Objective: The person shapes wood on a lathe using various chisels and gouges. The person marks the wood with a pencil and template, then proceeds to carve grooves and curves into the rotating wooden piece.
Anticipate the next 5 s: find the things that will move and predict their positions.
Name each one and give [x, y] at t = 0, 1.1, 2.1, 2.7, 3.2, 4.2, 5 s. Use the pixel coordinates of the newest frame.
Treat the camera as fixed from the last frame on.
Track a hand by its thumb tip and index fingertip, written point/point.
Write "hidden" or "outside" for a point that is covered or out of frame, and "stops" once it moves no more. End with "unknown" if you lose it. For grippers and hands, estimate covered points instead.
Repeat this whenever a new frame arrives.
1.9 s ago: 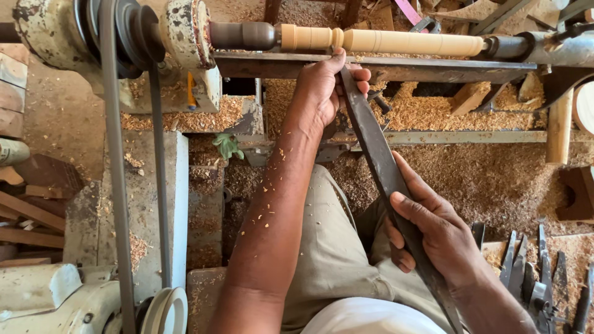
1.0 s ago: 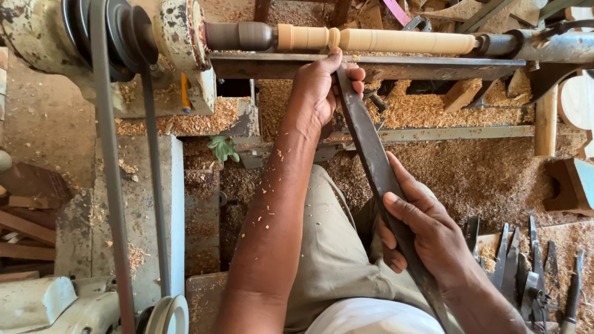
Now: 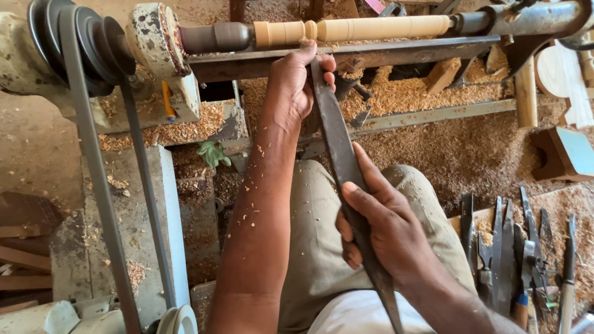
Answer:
long dark pointed turning chisel: [349, 178] [391, 162] [395, 156] [383, 163] [356, 177] [383, 181] [376, 174]
left hand: [311, 40]/[321, 49] [318, 35]/[333, 48] [305, 40]/[314, 46] [303, 38]/[318, 50] [311, 42]/[322, 53] [327, 54]/[341, 67] [338, 47]/[346, 52]
right hand: [350, 190]/[356, 147] [405, 167]/[381, 128] [410, 158]/[388, 129] [395, 168]/[379, 132] [365, 185]/[362, 146] [394, 190]/[385, 151] [395, 179]/[391, 141]

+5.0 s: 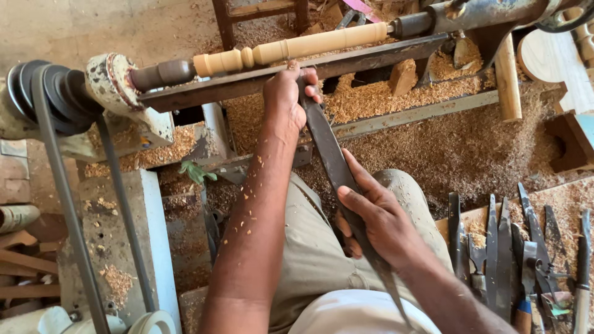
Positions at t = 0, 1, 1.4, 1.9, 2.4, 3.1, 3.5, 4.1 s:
long dark pointed turning chisel: [343, 186] [345, 185] [362, 181] [352, 186] [354, 187] [363, 183] [372, 181] [368, 180]
right hand: [346, 192]/[347, 153] [346, 191]/[348, 150] [363, 181]/[358, 143] [352, 189]/[351, 152] [357, 191]/[353, 153] [364, 189]/[360, 151] [373, 180]/[361, 145] [372, 181]/[362, 147]

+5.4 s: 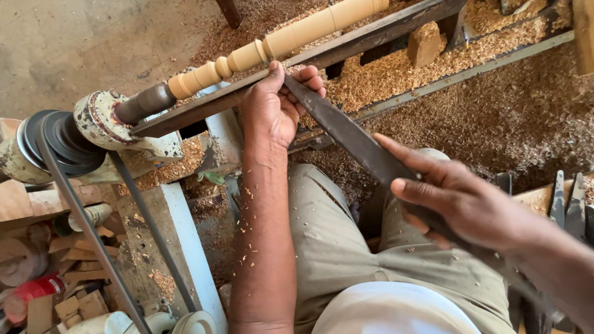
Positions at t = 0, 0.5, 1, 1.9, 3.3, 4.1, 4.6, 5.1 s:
long dark pointed turning chisel: [394, 176] [362, 194] [371, 189] [399, 169] [385, 157] [402, 144] [376, 156] [392, 145]
left hand: [274, 62]/[286, 66] [274, 58]/[293, 65] [275, 59]/[290, 64] [269, 60]/[282, 65] [274, 60]/[295, 63] [279, 59]/[295, 62] [282, 56]/[300, 63] [269, 59]/[289, 61]
right hand: [399, 189]/[386, 147] [364, 208]/[360, 160] [373, 202]/[366, 156] [397, 175]/[380, 135] [390, 175]/[377, 130] [406, 162]/[388, 122] [380, 184]/[370, 137] [384, 164]/[369, 123]

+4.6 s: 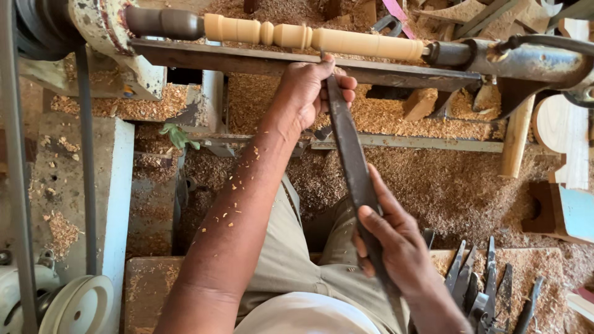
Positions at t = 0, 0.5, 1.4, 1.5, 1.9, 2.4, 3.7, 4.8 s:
long dark pointed turning chisel: [360, 186] [378, 183] [360, 198] [366, 207] [407, 240] [413, 299] [420, 281] [420, 281]
left hand: [331, 55]/[341, 71] [319, 51]/[333, 63] [328, 60]/[342, 74] [342, 68]/[356, 84] [418, 128]/[421, 148] [323, 217]/[335, 212] [316, 236]/[313, 237] [315, 246]/[311, 239]
right hand: [368, 212]/[371, 168] [383, 197]/[378, 155] [363, 219]/[369, 175] [372, 229]/[381, 184] [402, 282]/[420, 240] [416, 313]/[415, 324] [455, 260]/[462, 259] [480, 279]/[487, 283]

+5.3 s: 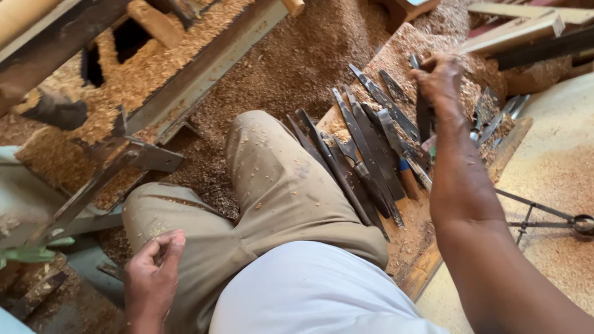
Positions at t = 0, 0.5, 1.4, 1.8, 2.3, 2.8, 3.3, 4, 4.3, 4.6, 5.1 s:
short wide flat steel chisel: [424, 107] [261, 145] [66, 170] [72, 173] [74, 155] [69, 162] [68, 163] [60, 166] [47, 180] [62, 163] [78, 147]
left hand: [178, 239]/[181, 235] [232, 177]/[209, 151] outside outside outside/[15, 101] outside/[21, 100] outside/[18, 99] outside/[15, 98] outside/[14, 103] outside/[20, 97] outside/[17, 90]
right hand: [417, 71]/[426, 66] [262, 80]/[260, 61] [102, 185]/[84, 144] [101, 168]/[97, 179] [65, 175]/[59, 134] [47, 185]/[46, 144] [44, 189]/[43, 145] [40, 194]/[43, 146] [23, 212]/[36, 160] [41, 192]/[44, 145] [51, 169]/[45, 133]

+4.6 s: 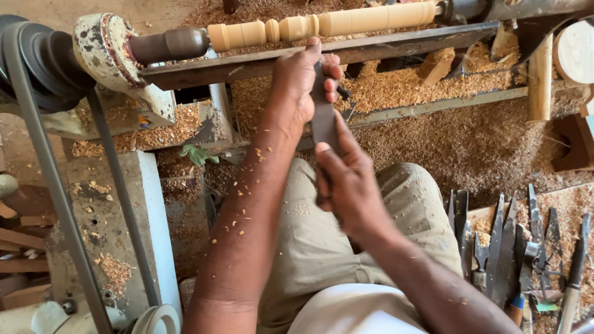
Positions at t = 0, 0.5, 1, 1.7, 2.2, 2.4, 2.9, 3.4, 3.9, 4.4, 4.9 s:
short wide flat steel chisel: [324, 128] [342, 126] [312, 133] [312, 129] [340, 123] [326, 127] [310, 130] [318, 121] [325, 121] [330, 123] [311, 129]
left hand: [316, 42]/[331, 60] [306, 36]/[332, 54] [311, 38]/[330, 62] [311, 40]/[326, 59] [302, 38]/[325, 54] [306, 39]/[326, 59] [307, 40]/[323, 62] [301, 39]/[319, 54] [300, 38]/[322, 55] [296, 40]/[319, 54] [303, 39]/[324, 60]
right hand: [321, 150]/[333, 112] [342, 140]/[340, 104] [303, 150]/[321, 113] [304, 145]/[317, 108] [337, 134]/[335, 100] [325, 145]/[334, 110] [300, 146]/[315, 109] [311, 134]/[316, 99] [330, 136]/[335, 104] [339, 140]/[338, 105] [308, 149]/[322, 113]

